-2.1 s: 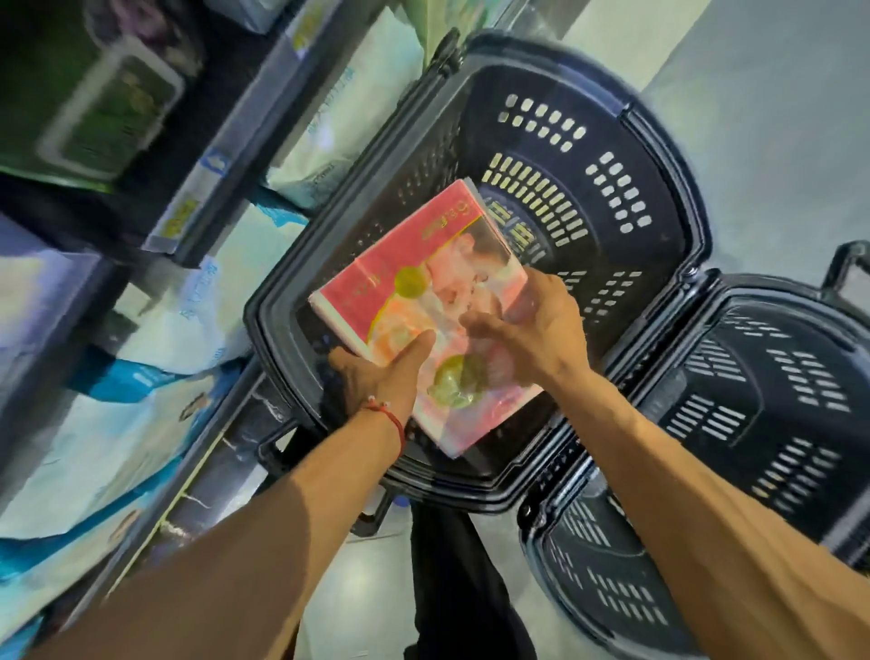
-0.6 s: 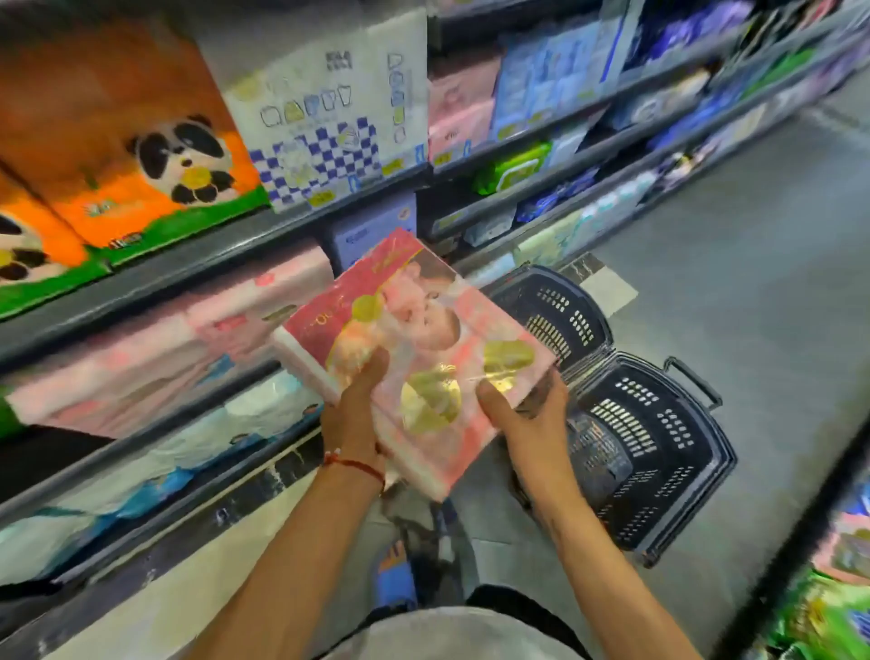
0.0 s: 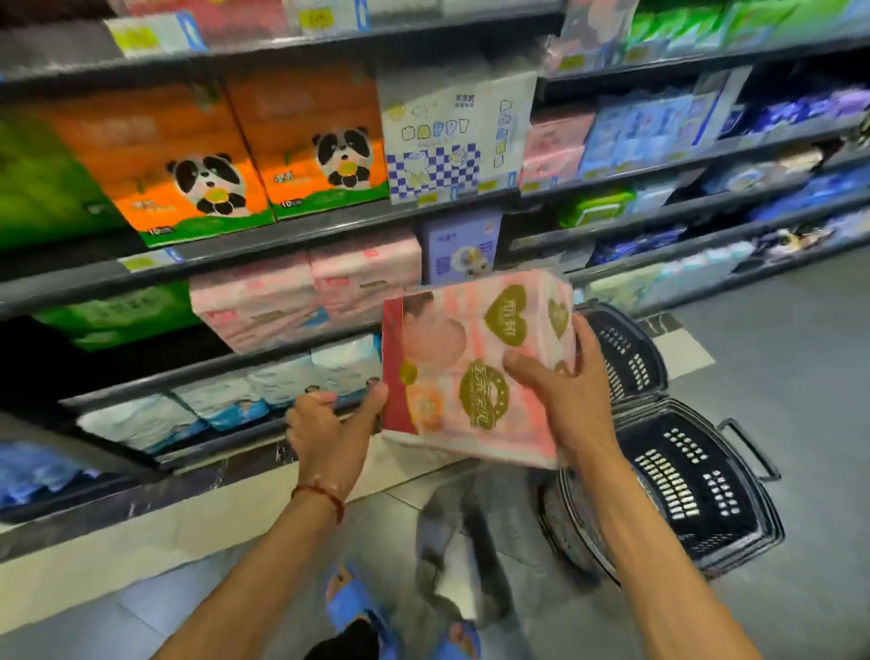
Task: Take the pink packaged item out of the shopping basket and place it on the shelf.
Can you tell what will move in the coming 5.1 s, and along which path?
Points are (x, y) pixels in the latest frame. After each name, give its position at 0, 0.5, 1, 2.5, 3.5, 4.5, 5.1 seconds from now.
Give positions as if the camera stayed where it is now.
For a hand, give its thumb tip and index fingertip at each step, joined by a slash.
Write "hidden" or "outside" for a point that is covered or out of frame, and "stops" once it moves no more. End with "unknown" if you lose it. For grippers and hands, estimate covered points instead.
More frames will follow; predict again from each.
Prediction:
pink tissue pack with baby picture: (476, 367) (304, 435) (88, 364) outside outside outside outside
left hand: (385, 385)/(357, 403) (311, 396)/(312, 329) (58, 323)/(98, 315) outside outside outside outside
right hand: (503, 361)/(547, 315) (376, 389)/(364, 298) (194, 301)/(276, 267) outside outside outside outside

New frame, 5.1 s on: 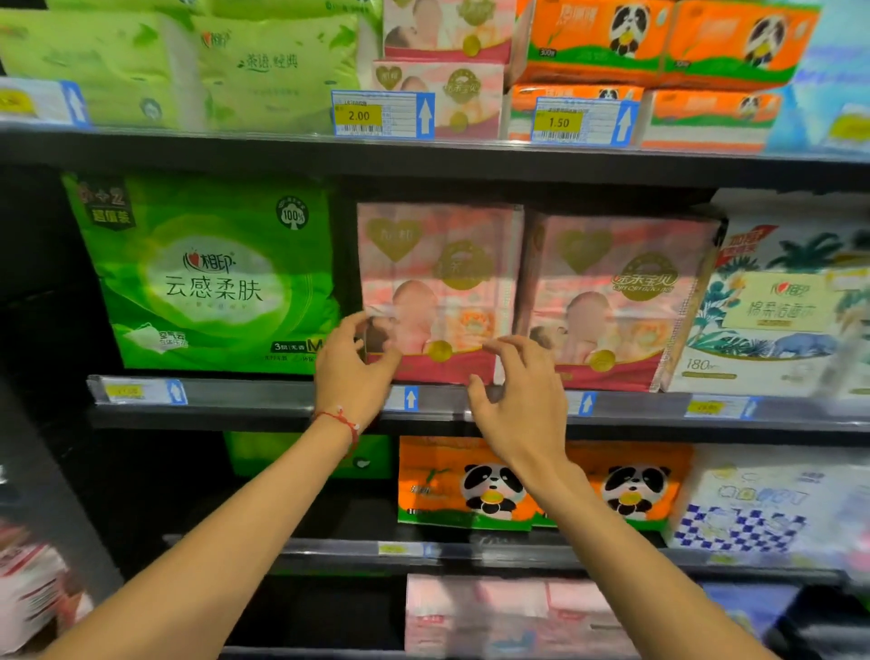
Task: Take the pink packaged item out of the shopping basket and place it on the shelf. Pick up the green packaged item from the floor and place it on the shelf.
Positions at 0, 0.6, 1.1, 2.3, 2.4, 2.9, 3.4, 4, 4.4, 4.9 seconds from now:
left hand: (401, 345)/(377, 319) outside/(269, 591) outside unknown
right hand: (474, 378)/(486, 349) outside/(411, 604) outside unknown

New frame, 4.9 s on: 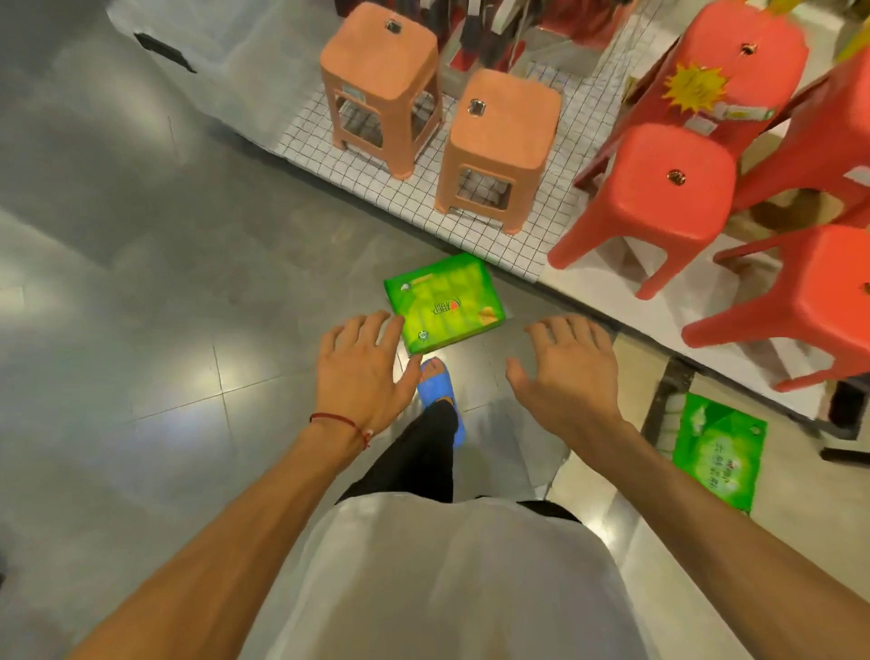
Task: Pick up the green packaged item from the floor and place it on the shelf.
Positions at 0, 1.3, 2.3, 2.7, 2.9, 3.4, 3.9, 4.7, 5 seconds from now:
lime-green tissue multipack with heart logo: (444, 302) (444, 302) (446, 311) (441, 302) (444, 298) (452, 310) (373, 444) outside outside
left hand: (414, 359)/(391, 329) (433, 309)/(419, 304) (420, 311)/(400, 326) (406, 300)/(386, 328) (405, 301)/(387, 328) (420, 345)/(392, 369) (354, 541)/(348, 530) outside outside
right hand: (515, 361)/(539, 342) (481, 296)/(489, 287) (469, 293)/(481, 292) (473, 281)/(483, 278) (481, 273)/(489, 266) (484, 258)/(487, 253) (386, 370)/(385, 343) outside outside

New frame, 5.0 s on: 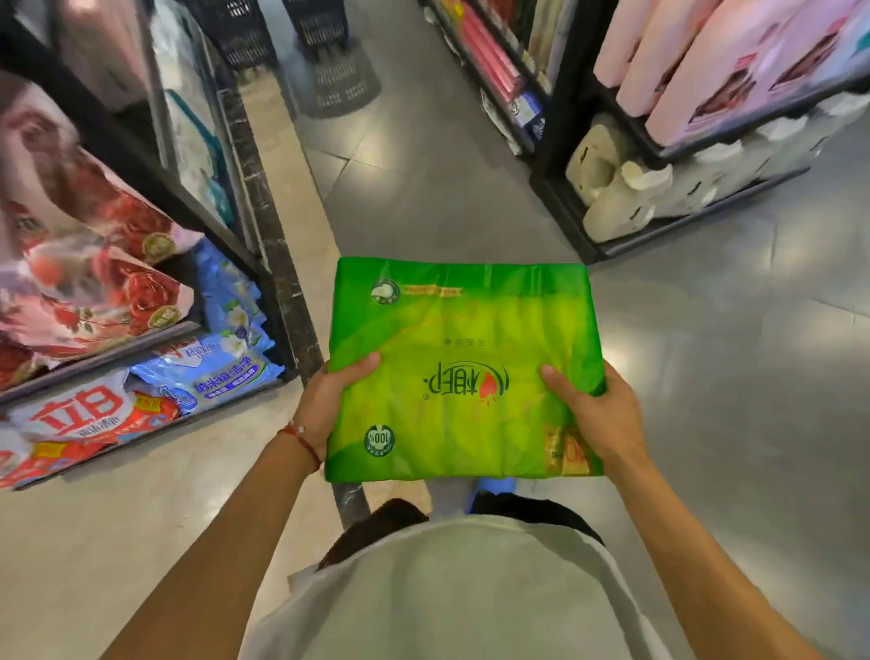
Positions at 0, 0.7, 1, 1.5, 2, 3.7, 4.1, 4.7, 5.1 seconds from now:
lime-green tissue multipack with heart logo: (465, 370) (391, 122) (343, 58) outside outside outside outside outside outside
left hand: (378, 360)/(380, 352) (330, 121)/(335, 151) (286, 56)/(292, 87) outside/(238, 5) outside unknown
right hand: (544, 367)/(564, 359) (439, 73)/(459, 94) (380, 11)/(404, 32) outside outside outside outside outside outside

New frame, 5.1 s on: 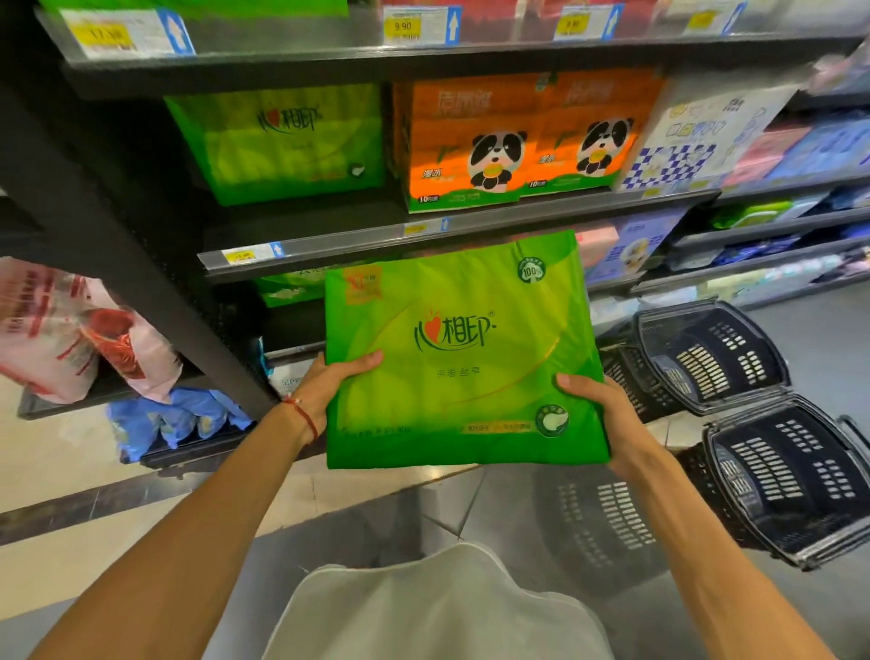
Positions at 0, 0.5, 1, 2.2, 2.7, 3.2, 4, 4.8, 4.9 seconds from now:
lime-green tissue multipack with heart logo: (462, 354) (448, 369) (489, 425) (331, 370) (293, 231) (285, 174) (292, 172) (292, 159) (292, 162)
left hand: (386, 361)/(376, 346) (363, 376)/(323, 351) (401, 438)/(350, 398) (228, 364)/(233, 355) (169, 239)/(159, 221) (167, 179)/(156, 158) (239, 188)/(149, 151) (224, 176)/(181, 166) (226, 178)/(182, 168)
right hand: (555, 393)/(539, 370) (543, 386)/(531, 346) (569, 364)/(534, 358) (419, 324)/(422, 320) (407, 214)/(418, 197) (388, 161)/(406, 142) (354, 168)/(404, 131) (359, 188)/(392, 155) (361, 191)/(391, 156)

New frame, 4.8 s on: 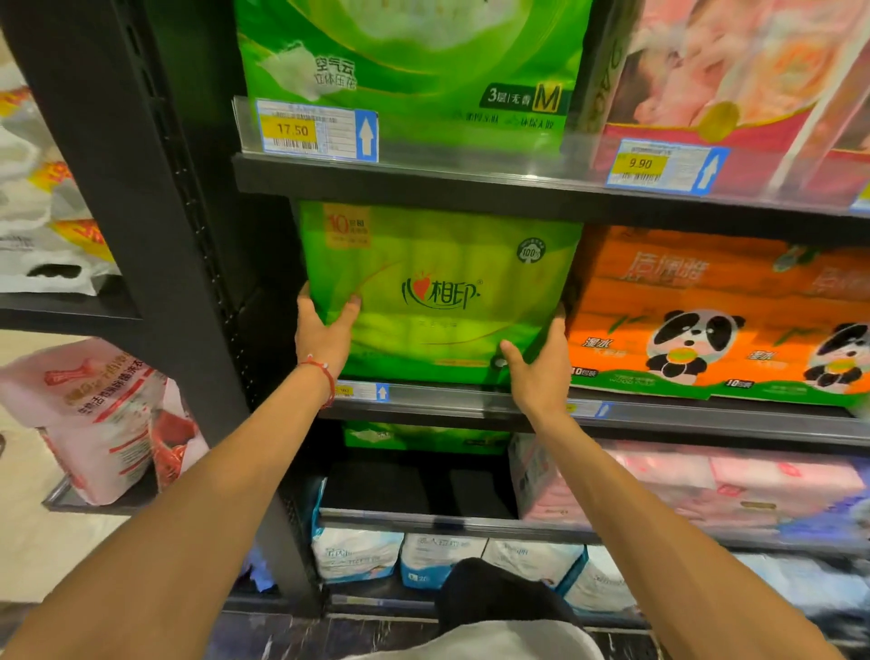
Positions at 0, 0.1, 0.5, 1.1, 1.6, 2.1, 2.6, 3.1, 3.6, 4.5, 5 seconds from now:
left hand: (355, 299)/(317, 282) (356, 301)/(317, 284) (367, 382)/(336, 337) (273, 573)/(252, 488) outside outside outside outside outside outside outside
right hand: (501, 342)/(549, 312) (502, 346)/(548, 314) (483, 391)/(503, 365) (375, 529)/(413, 465) outside/(220, 582) outside outside outside outside outside outside

